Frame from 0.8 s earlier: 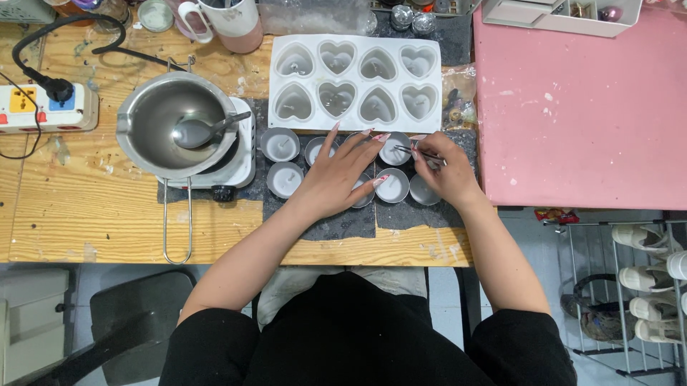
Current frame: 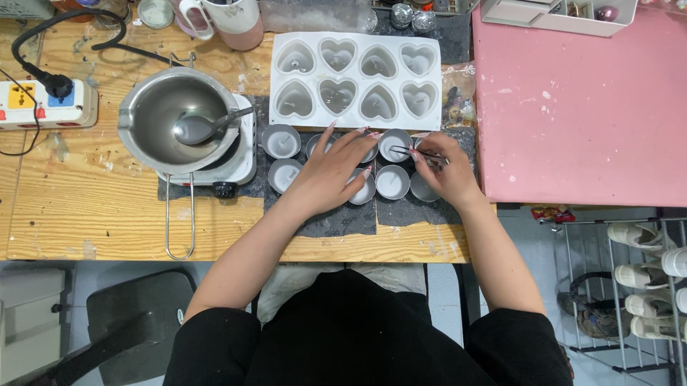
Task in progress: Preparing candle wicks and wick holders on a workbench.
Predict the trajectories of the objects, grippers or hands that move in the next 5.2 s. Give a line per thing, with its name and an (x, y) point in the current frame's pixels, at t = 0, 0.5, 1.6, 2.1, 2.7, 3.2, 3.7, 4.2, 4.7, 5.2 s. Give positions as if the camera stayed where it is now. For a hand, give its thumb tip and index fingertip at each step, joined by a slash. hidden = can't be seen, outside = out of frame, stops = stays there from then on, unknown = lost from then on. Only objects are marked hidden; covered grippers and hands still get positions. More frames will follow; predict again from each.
metal tweezers: (421, 154) (428, 146) (418, 169) (418, 169) (419, 173) (421, 174) (422, 178) (424, 160) (385, 140) (389, 144)
left hand: (366, 174)/(374, 138) (367, 176)/(377, 140) (382, 206)/(392, 155) (382, 206)/(392, 155) (382, 205)/(390, 154) (356, 195)/(361, 137) (350, 191)/(353, 135) (330, 189)/(323, 132) (341, 190)/(333, 143) (343, 192)/(335, 145)
right hand: (416, 156)/(428, 141) (427, 146)/(444, 128) (414, 167)/(427, 147) (416, 166)/(427, 145) (416, 170)/(426, 151) (419, 176)/(429, 156) (418, 180)/(428, 159) (419, 160)/(442, 142) (382, 137)/(395, 120) (386, 139)/(402, 122)

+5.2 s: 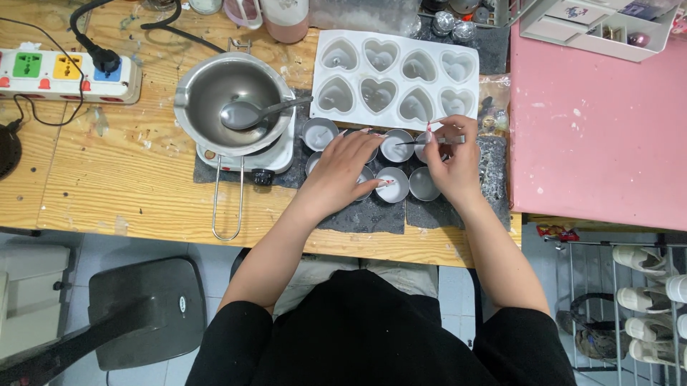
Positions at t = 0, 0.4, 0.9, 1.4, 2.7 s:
metal tweezers: (430, 142) (421, 143) (426, 142) (425, 144) (379, 150)
left hand: (382, 184)/(381, 137) (381, 184)/(380, 136) (382, 184)/(381, 137) (382, 184)/(381, 137) (370, 183)/(359, 128)
right hand: (428, 137)/(446, 121) (418, 138)/(435, 120) (423, 138)/(441, 121) (422, 141)/(439, 123) (371, 153)/(375, 135)

